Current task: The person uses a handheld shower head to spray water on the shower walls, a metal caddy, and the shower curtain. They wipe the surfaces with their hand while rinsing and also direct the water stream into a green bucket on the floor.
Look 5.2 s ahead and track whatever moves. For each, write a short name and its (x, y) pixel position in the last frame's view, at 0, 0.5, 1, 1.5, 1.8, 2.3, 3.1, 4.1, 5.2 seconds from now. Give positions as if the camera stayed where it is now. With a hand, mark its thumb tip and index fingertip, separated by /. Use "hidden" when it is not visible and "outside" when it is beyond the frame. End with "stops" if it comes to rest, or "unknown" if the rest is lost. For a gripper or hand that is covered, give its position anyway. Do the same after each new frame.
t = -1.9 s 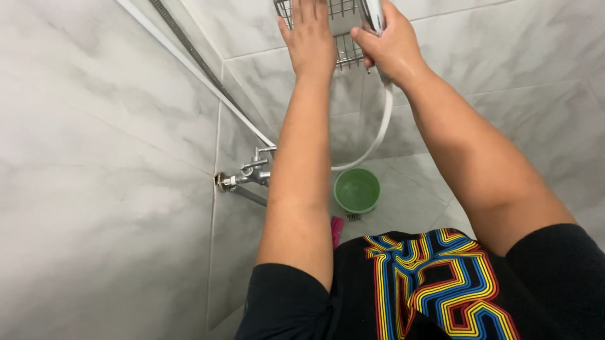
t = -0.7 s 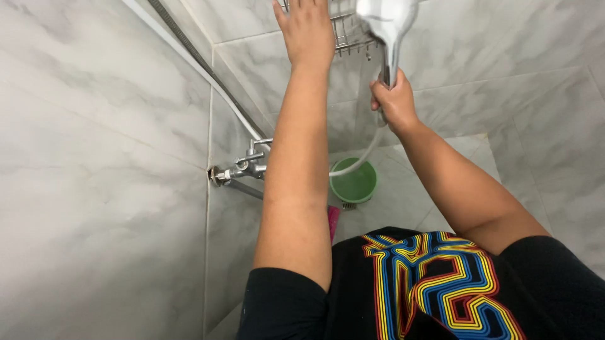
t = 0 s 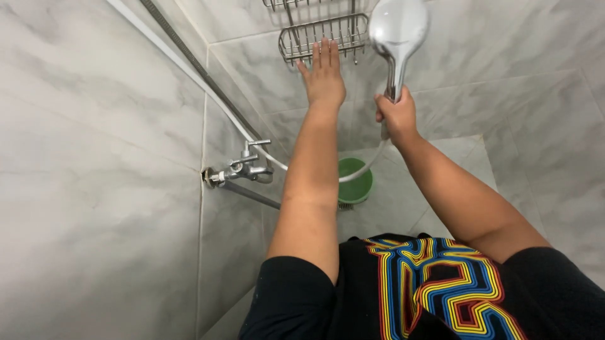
chrome handheld shower head: (397, 49) (420, 12) outside (381, 10) (381, 30) (405, 32) (391, 34) (492, 21) outside
left hand: (329, 78)/(331, 44) (331, 82)/(332, 45) (332, 80)/(332, 46) (330, 82)/(333, 45) (332, 81)/(333, 44) (329, 82)/(333, 45) (330, 80)/(332, 45) (405, 123)/(394, 98) (518, 109)/(524, 92)
right hand: (379, 100)/(386, 96) (385, 55)/(394, 54) (351, 25)/(359, 13) (367, 61)/(374, 52) (368, 82)/(375, 80) (384, 81)/(390, 81) (372, 86)/(380, 85) (447, 69)/(456, 73) outside

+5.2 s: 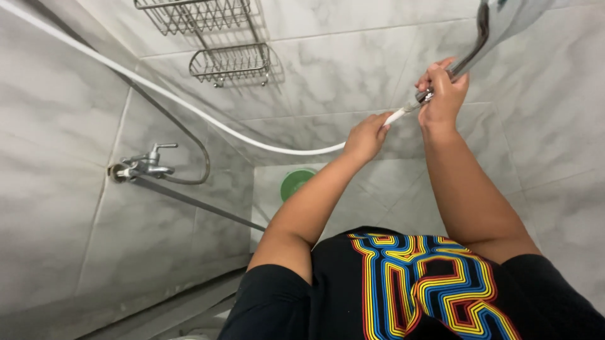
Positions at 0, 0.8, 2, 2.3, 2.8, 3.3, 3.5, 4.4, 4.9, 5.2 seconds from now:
chrome handheld shower head: (492, 33) (227, 51) (169, 102) (195, 70) (165, 48) (155, 54) (142, 45) (84, 66) (56, 50) (94, 59)
left hand: (386, 128)/(392, 114) (238, 138)/(240, 130) (176, 136)/(172, 137) (177, 138)/(173, 137) (184, 141)/(177, 144) (183, 148)/(181, 146) (188, 150)/(187, 149) (186, 151)/(183, 147) (186, 147)/(182, 155) (177, 149)/(169, 142)
right hand: (435, 68)/(439, 72) (219, 91)/(231, 95) (189, 139)/(202, 138) (194, 112)/(203, 115) (165, 81)/(174, 78) (166, 96)/(177, 96) (142, 75)/(152, 77) (51, 41)/(61, 46) (62, 82)/(72, 78) (110, 98)/(118, 94)

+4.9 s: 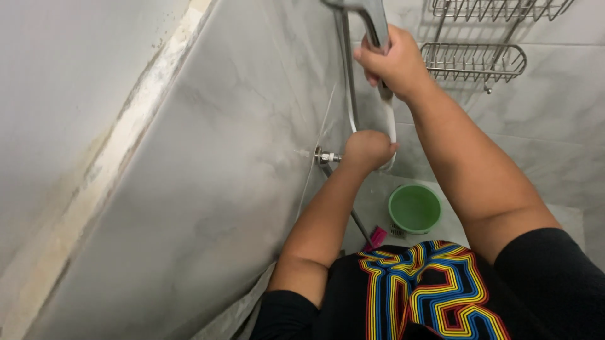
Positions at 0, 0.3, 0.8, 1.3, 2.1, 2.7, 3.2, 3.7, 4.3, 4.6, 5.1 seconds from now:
chrome handheld shower head: (375, 21) (383, 36) (325, 113) (313, 175) (331, 167) (350, 163) (390, 138) (442, 94) (541, 79) (555, 81) outside
left hand: (393, 143)/(378, 149) (389, 144)/(385, 135) (317, 195)/(303, 172) (293, 227)/(288, 208) (291, 227)/(287, 209) (292, 223)/(284, 205) (333, 204)/(320, 182) (369, 144)/(361, 126) (418, 147)/(431, 126) (507, 152)/(513, 121) (597, 173)/outside
right hand: (358, 56)/(370, 53) (375, 79)/(384, 76) (343, 152)/(354, 144) (336, 206)/(350, 199) (356, 192)/(360, 188) (368, 188)/(372, 182) (397, 168)/(405, 165) (432, 130)/(443, 130) (516, 102)/(523, 99) (521, 124)/(523, 116) outside

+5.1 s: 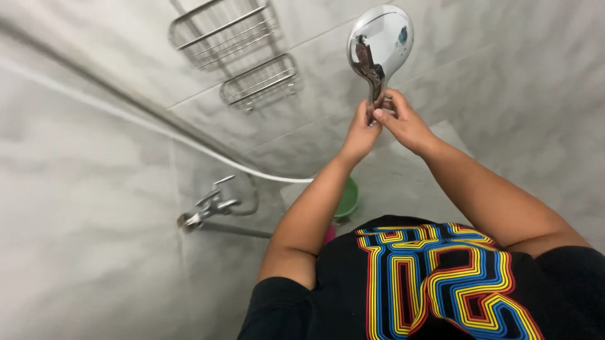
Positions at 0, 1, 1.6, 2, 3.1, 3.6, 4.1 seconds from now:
chrome handheld shower head: (379, 59) (401, 73) (371, 88) (384, 92) (523, 104) (567, 114) (580, 120)
left hand: (380, 120)/(377, 105) (404, 124)/(397, 111) (376, 131)/(371, 127) (383, 142)/(380, 133) (485, 163)/(495, 144) (510, 171)/(526, 151) (513, 175)/(530, 155)
right hand: (374, 111)/(377, 97) (383, 123)/(390, 112) (356, 137)/(363, 126) (362, 136)/(372, 129) (479, 130)/(493, 136) (518, 135)/(532, 143) (530, 140)/(540, 149)

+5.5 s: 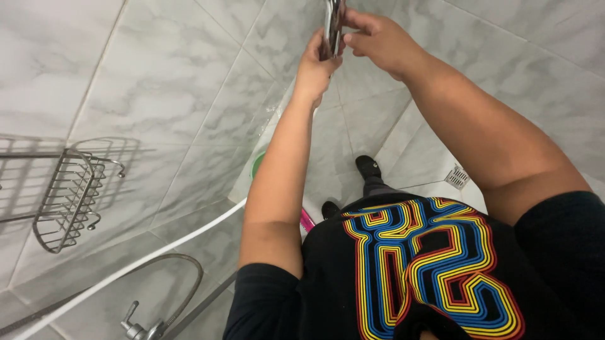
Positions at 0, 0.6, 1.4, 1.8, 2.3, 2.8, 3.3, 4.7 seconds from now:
chrome handheld shower head: (332, 21) (332, 4) (229, 46) (156, 125) (136, 152) (95, 188) (95, 193) (151, 163)
left hand: (339, 63)/(335, 28) (337, 50)/(333, 14) (279, 91)/(260, 72) (227, 147)/(202, 134) (204, 167)/(180, 165) (188, 198)/(142, 199) (181, 208)/(133, 210) (203, 201)/(181, 192)
right hand: (351, 42)/(335, 16) (356, 26)/(343, 4) (274, 96)/(257, 67) (215, 166)/(194, 137) (177, 201)/(171, 184) (136, 228)/(138, 206) (134, 220)/(138, 203) (178, 190)/(195, 179)

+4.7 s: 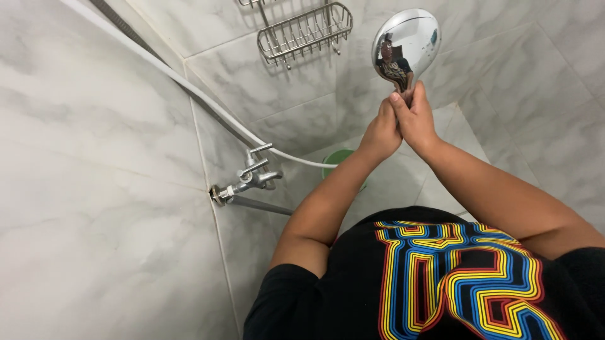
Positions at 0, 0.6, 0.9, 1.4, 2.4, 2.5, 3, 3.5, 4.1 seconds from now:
chrome handheld shower head: (406, 59) (453, 42) (485, 38) (515, 32) (366, 99) (352, 106) (319, 128) (325, 124) (380, 87)
left hand: (404, 116)/(401, 95) (446, 104)/(444, 83) (483, 94)/(474, 75) (505, 91)/(499, 70) (390, 142)/(373, 126) (380, 146)/(361, 130) (358, 160)/(334, 149) (359, 161)/(342, 149) (385, 138)/(379, 115)
right hand: (392, 95)/(406, 99) (435, 81)/(449, 88) (463, 74)/(475, 81) (496, 68)/(504, 74) (375, 129)/(390, 125) (362, 135)/(379, 132) (329, 156)/(344, 149) (333, 152)/(344, 146) (372, 123)/(383, 122)

